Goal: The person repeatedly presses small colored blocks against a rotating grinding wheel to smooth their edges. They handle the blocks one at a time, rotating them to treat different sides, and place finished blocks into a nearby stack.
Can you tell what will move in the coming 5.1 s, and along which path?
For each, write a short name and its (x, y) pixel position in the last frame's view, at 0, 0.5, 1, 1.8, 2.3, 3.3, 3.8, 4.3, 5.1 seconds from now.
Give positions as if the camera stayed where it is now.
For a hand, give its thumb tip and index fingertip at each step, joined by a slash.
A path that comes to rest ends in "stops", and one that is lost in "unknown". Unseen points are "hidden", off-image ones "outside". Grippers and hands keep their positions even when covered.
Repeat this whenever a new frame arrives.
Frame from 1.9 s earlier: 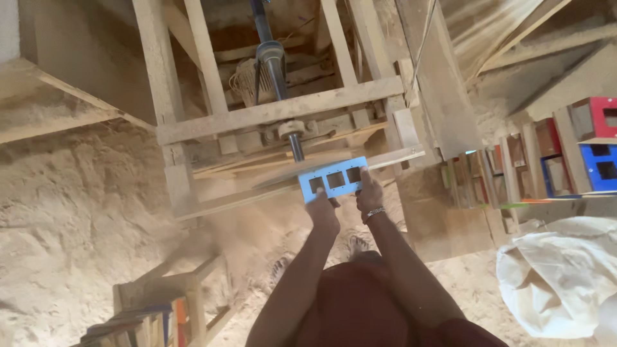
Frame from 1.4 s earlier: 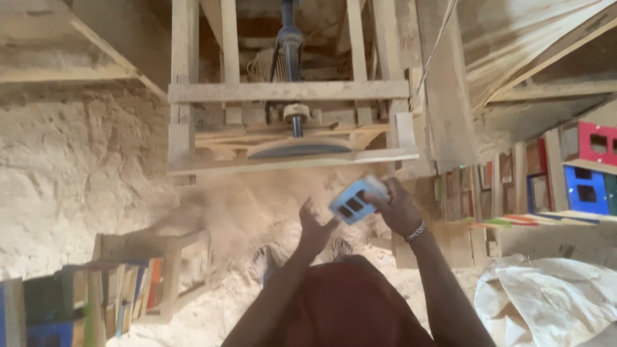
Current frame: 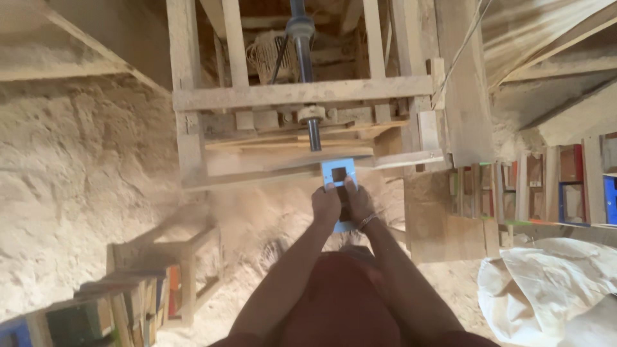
light blue block with three square holes: (341, 194) (371, 188) (312, 213) (315, 174) (368, 166) (308, 196) (332, 191) (377, 183) (313, 199)
left hand: (331, 182)/(337, 187) (364, 177)/(364, 185) (293, 218)/(294, 210) (304, 183)/(298, 175) (357, 172)/(352, 165) (295, 190)/(305, 193) (322, 183)/(328, 187) (368, 176)/(370, 179) (294, 203)/(302, 195)
right hand: (348, 178)/(347, 189) (378, 173)/(372, 185) (349, 213)/(343, 215) (347, 166)/(340, 186) (406, 157)/(393, 176) (318, 175)/(310, 190) (338, 179)/(341, 168) (388, 160)/(377, 169) (349, 205)/(341, 200)

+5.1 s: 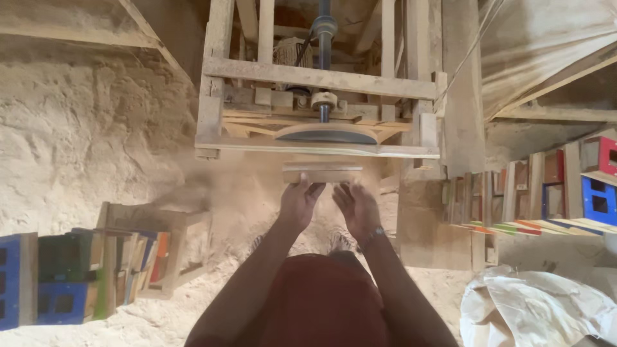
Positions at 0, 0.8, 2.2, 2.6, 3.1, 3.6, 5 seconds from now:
light blue block with three square holes: (322, 173) (341, 145) outside outside hidden hidden hidden
dark blue block with three square holes: (12, 280) (12, 280) (12, 280) (12, 280) (12, 280) (39, 200) (323, 175)
left hand: (304, 174)/(312, 170) (331, 150)/(334, 151) (402, 222)/(398, 215) (298, 238)/(285, 234) (165, 236)/(146, 227) (35, 212)/outside (311, 179)/(314, 181)
right hand: (356, 182)/(348, 178) (365, 148)/(359, 149) outside (571, 187)/(593, 191) (388, 201)/(393, 191) (326, 228)/(332, 215) (362, 175)/(348, 178)

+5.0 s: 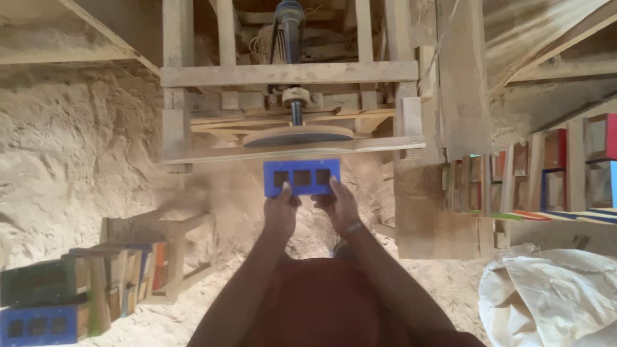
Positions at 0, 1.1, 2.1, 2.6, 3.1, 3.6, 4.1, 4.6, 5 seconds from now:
dark blue block with three square holes: (302, 177) (329, 145) (293, 179) (280, 153) (368, 141) (332, 211) (276, 170) (308, 163) (331, 165)
left hand: (286, 185)/(290, 186) (319, 155)/(318, 152) (282, 186)/(283, 182) (274, 162)/(276, 160) (359, 153)/(359, 150) (323, 212)/(325, 202) (271, 163)/(277, 169) (304, 162)/(306, 168) (323, 161)/(324, 165)
right hand: (336, 179)/(323, 181) (364, 142)/(351, 158) (334, 176)/(320, 186) (315, 149)/(307, 168) (403, 138)/(389, 156) (341, 193)/(348, 182) (287, 154)/(286, 171) (321, 155)/(316, 173) (331, 164)/(340, 160)

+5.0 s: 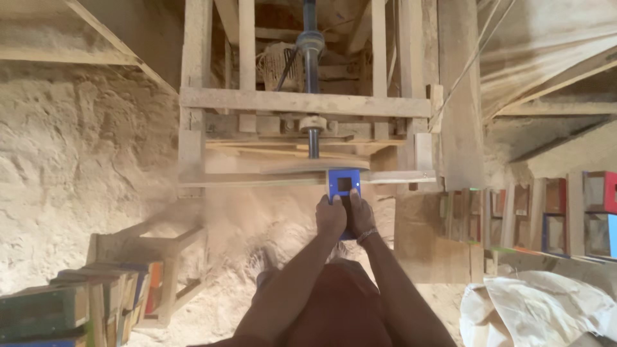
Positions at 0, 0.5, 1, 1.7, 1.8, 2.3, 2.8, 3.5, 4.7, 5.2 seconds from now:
dark blue block with three square holes: (345, 202) (359, 197) (287, 223) (285, 184) (297, 185) (367, 182) (362, 255) (294, 196) (370, 212) (309, 210)
left hand: (336, 196)/(336, 199) (352, 193)/(351, 197) (268, 229)/(270, 220) (274, 191)/(270, 182) (285, 193)/(280, 185) (356, 186)/(348, 182) (352, 260)/(337, 233) (285, 187)/(290, 197) (364, 207)/(340, 199) (290, 216)/(296, 209)
right hand: (342, 197)/(349, 192) (368, 191)/(359, 205) (324, 223)/(317, 230) (322, 179)/(310, 198) (334, 180)/(323, 198) (402, 179)/(390, 197) (372, 249)/(382, 240) (306, 181)/(303, 196) (378, 198)/(381, 203) (343, 226)/(360, 221)

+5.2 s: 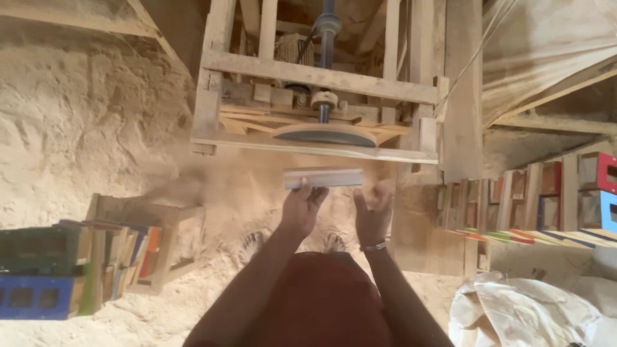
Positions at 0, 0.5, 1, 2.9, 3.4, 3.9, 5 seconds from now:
dark blue block with three square holes: (323, 178) (318, 142) (350, 141) hidden hidden hidden hidden
dark green block with cutouts: (37, 251) (37, 251) (37, 251) (37, 251) (53, 232) (242, 197) (287, 153)
left hand: (304, 182)/(310, 178) (310, 148)/(313, 149) (340, 149)/(343, 151) (261, 234)/(249, 229) (87, 238)/(63, 234) (261, 223)/(252, 218) (273, 153)/(275, 154)
right hand: (358, 191)/(374, 189) (346, 152)/(338, 152) (376, 152)/(368, 153) (504, 183)/(522, 168) (339, 228)/(341, 217) (298, 218)/(295, 212) (320, 148)/(310, 167)

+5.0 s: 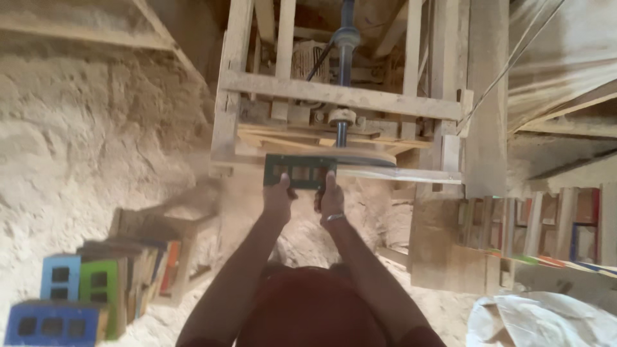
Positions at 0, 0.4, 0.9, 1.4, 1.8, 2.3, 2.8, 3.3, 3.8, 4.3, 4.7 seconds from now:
dark green block with cutouts: (301, 172) (328, 185) (385, 181) (414, 209) (346, 224) (327, 193) (378, 201) (404, 197) (343, 240) (319, 176) (319, 181)
left hand: (288, 177)/(289, 177) (320, 185)/(317, 181) (381, 184)/(370, 190) (398, 229)/(369, 211) (341, 223)/(337, 214) (317, 186)/(321, 192) (367, 191)/(366, 194) (405, 201)/(396, 203) (331, 244)/(333, 234) (306, 184)/(304, 178) (312, 186)/(306, 180)
right hand: (334, 173)/(325, 191) (367, 177)/(355, 194) (429, 179)/(417, 197) (450, 213)/(451, 215) (357, 221)/(347, 222) (335, 184)/(330, 197) (387, 189)/(371, 200) (417, 197)/(400, 203) (364, 242)/(369, 227) (351, 183)/(338, 194) (358, 178)/(347, 194)

